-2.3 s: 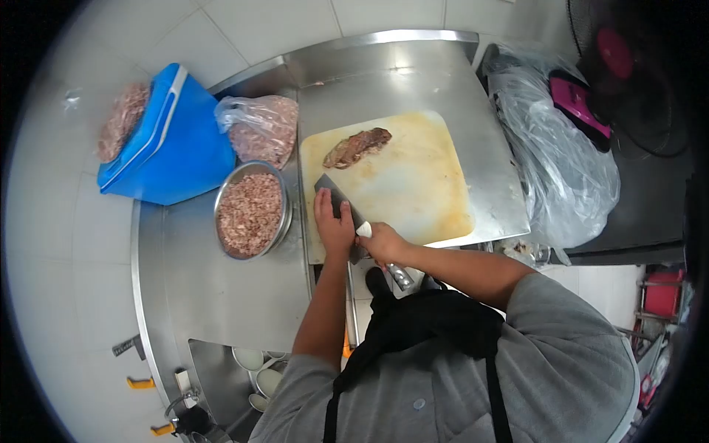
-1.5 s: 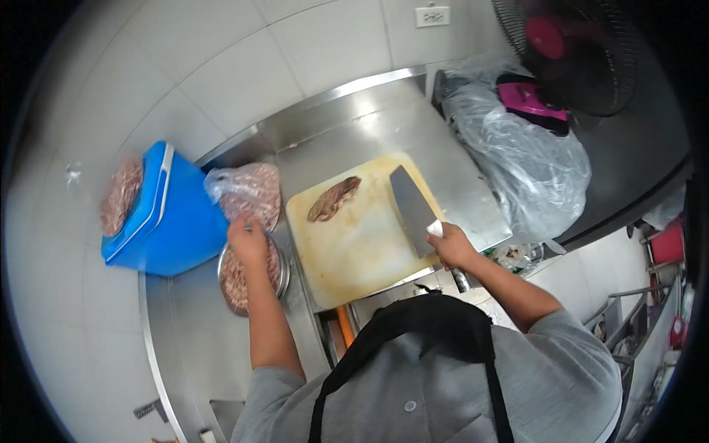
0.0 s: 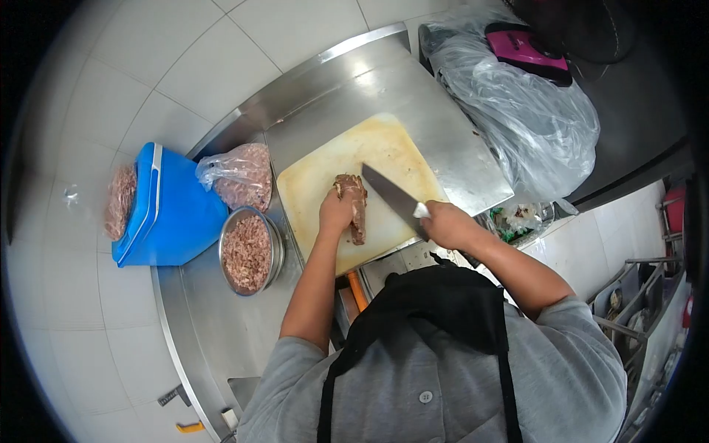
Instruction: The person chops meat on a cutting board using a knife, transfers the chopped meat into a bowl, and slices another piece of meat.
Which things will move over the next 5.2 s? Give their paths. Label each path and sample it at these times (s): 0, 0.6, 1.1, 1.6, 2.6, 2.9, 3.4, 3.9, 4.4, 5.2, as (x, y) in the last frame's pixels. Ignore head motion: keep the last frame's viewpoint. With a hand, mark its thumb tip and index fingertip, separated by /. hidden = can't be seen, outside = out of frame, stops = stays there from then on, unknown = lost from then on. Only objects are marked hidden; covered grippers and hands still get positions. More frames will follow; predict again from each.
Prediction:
large chef's knife: (401, 203) (369, 190) (388, 178) (411, 185) (368, 204) (348, 188) (381, 184) (369, 215) (370, 203) (397, 199)
large chunk of cooked meat: (353, 206) (361, 206) (342, 215) (345, 214) (362, 210) (354, 201) (336, 215) (337, 222) (332, 211) (340, 206)
left hand: (349, 190)/(341, 195) (354, 187)/(347, 188) (324, 199)/(315, 200) (336, 207)/(338, 210) (351, 196)/(339, 199) (352, 198)/(341, 199) (321, 212)/(313, 205) (335, 220)/(331, 218) (343, 221)/(329, 207) (334, 213)/(327, 198)
right hand: (425, 217)/(430, 214) (396, 211)/(399, 207) (411, 199)/(415, 195) (430, 206)/(439, 210) (399, 234)/(402, 230) (377, 211)/(382, 207) (405, 204)/(411, 200) (410, 237)/(411, 231) (398, 220)/(405, 216) (422, 220)/(431, 218)

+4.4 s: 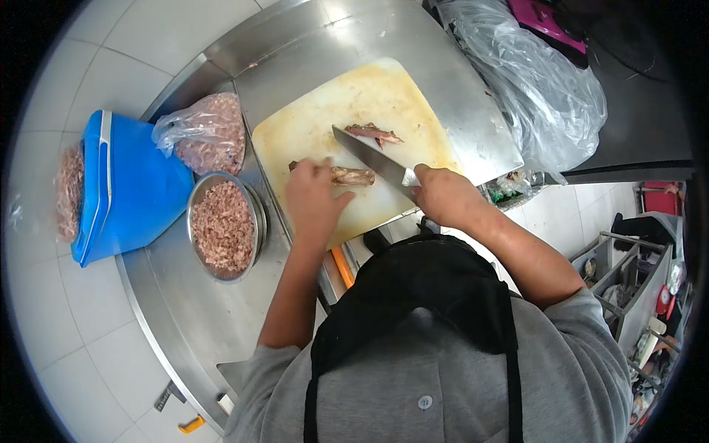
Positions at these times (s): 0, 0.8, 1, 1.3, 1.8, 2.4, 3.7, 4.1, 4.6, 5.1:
large chef's knife: (383, 166) (417, 164) (407, 171) (390, 181) (382, 177) (389, 171) (408, 173) (395, 175) (371, 165) (379, 172)
large chunk of cooked meat: (333, 175) (340, 168) (336, 173) (339, 183) (353, 180) (358, 175) (310, 194) stops
left hand: (346, 187)/(330, 170) (333, 176)/(325, 158) (349, 192)/(324, 169) (358, 205)/(326, 181) (370, 198)/(325, 168) (373, 193)/(336, 162) (375, 184)/(376, 172) (376, 181)/(376, 174) (372, 184)/(373, 177) (370, 183)/(370, 176)
right hand: (419, 189)/(424, 184) (446, 191)/(454, 187) (439, 202)/(446, 196) (421, 202)/(425, 197) (414, 202)/(423, 197) (422, 198)/(427, 195) (443, 196)/(449, 191) (440, 202)/(438, 196) (419, 186)/(414, 179) (419, 191)/(420, 182)

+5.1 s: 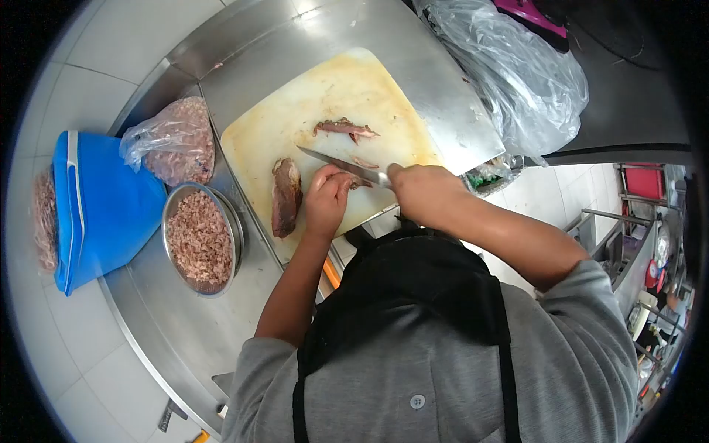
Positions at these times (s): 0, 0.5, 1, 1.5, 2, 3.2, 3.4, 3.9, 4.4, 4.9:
large chef's knife: (356, 171) (344, 166) (363, 176) (352, 170) (359, 170) (376, 125) (395, 123) (383, 196) (394, 156) (395, 155)
long thin strip of meat: (346, 128) (346, 128) (346, 128) (346, 128) (346, 128) (346, 128) (351, 130) (298, 118) (350, 165) (377, 162)
short flat slice of meat: (357, 178) (355, 177) (353, 176) (352, 172) (352, 172) (352, 172) (352, 172) (352, 172) (375, 128) (376, 136)
left hand: (347, 182)/(346, 175) (344, 181)/(344, 175) (344, 181)/(343, 177) (304, 272)/(303, 270) (427, 369)/(427, 368) (310, 271)/(308, 272) (332, 139)/(337, 133) (307, 129)/(300, 117) (356, 185)/(353, 167) (363, 164)/(361, 156)
right hand: (400, 188)/(400, 179) (387, 185)/(389, 178) (404, 196)/(411, 190) (384, 189)/(392, 178) (382, 183)/(389, 173) (409, 143)/(418, 135) (424, 143)/(430, 135) (423, 206)/(424, 192) (423, 169)/(429, 162) (434, 179)/(443, 173)

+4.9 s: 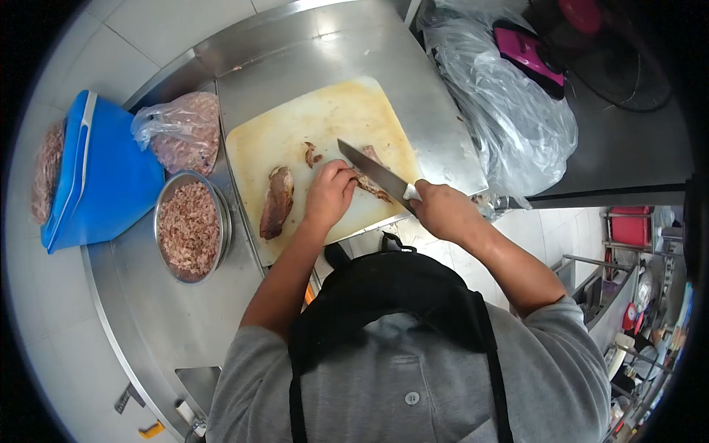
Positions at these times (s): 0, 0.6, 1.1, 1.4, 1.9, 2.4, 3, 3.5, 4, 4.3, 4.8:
large chef's knife: (383, 177) (361, 168) (365, 176) (375, 179) (362, 178) (369, 172) (429, 171) (422, 160) (405, 156) (390, 149) (399, 154)
left hand: (353, 183)/(353, 175) (351, 178)/(351, 174) (349, 176)/(351, 173) (350, 177)/(351, 175) (347, 175)/(348, 173) (350, 181)/(353, 177) (366, 153)/(378, 144) (373, 160)/(380, 151) stops
right hand: (416, 202)/(425, 199) (402, 192)/(401, 187) (401, 203)/(400, 200) (412, 205)/(415, 202) (399, 205)/(399, 202) (402, 198)/(399, 195) (449, 198)/(453, 201) (446, 187)/(450, 184) (445, 181)/(439, 179) (421, 174)/(421, 172) (438, 183)/(434, 178)

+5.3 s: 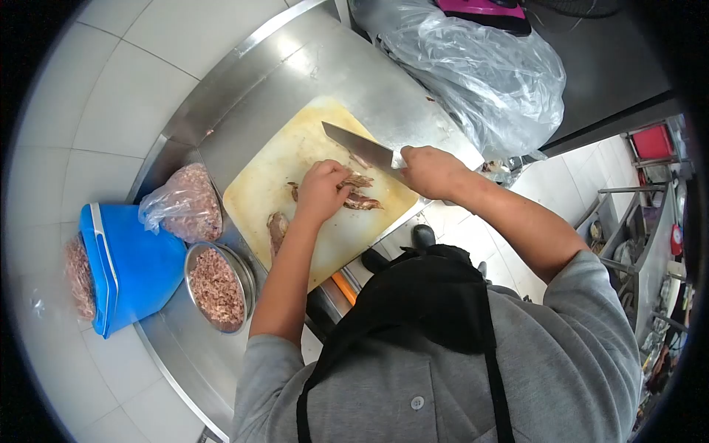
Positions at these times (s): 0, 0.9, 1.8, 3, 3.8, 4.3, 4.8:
large chef's knife: (371, 153) (365, 167) (352, 171) (355, 171) (352, 177) (369, 182) (371, 182)
short flat slice of meat: (357, 179) (353, 182) (355, 182) (351, 179) (354, 182) (360, 160) (360, 160)
left hand: (345, 186)/(349, 173) (342, 188)/(344, 180) (344, 183)/(345, 179) (331, 179)/(332, 174) (343, 184)/(343, 181) (344, 201)/(345, 195) (330, 187)/(329, 177)
right hand: (410, 171)/(412, 166) (405, 186)/(407, 180) (398, 188)/(398, 183) (392, 184)/(401, 177) (393, 190)/(393, 185) (404, 196)/(408, 188) (404, 198)/(410, 190)

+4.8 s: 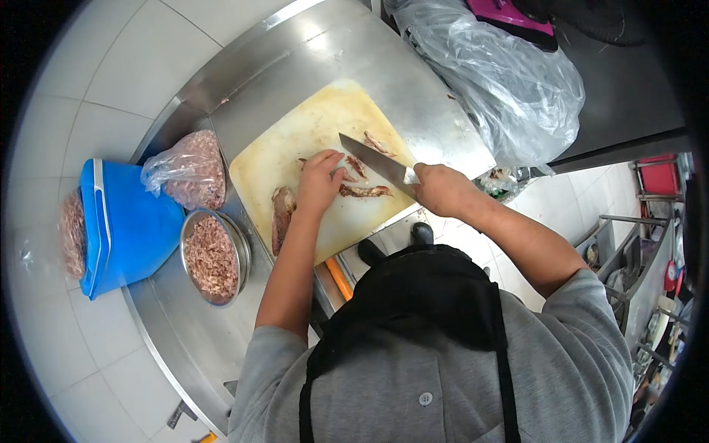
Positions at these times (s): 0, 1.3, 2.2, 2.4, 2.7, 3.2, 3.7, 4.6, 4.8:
large chef's knife: (385, 167) (359, 155) (376, 169) (364, 161) (378, 177) (384, 167) (374, 172) (355, 165) (364, 166)
long thin strip of meat: (364, 192) (364, 192) (364, 192) (364, 192) (361, 192) (366, 174) (365, 176) (359, 173) (356, 172)
left hand: (342, 168)/(342, 157) (354, 165)/(356, 163) (356, 170)/(355, 167) (353, 171)/(354, 165) (348, 197)/(351, 187) (360, 181)/(361, 177) (360, 179)/(361, 174) (358, 177)/(356, 172) (351, 177)/(352, 174)
right hand: (417, 187)/(422, 181) (399, 179)/(397, 173) (426, 189)/(423, 183) (405, 179)/(405, 173) (418, 192)/(420, 186) (422, 187)/(425, 182) (417, 193)/(415, 187) (399, 187)/(396, 179) (412, 182)/(407, 174)

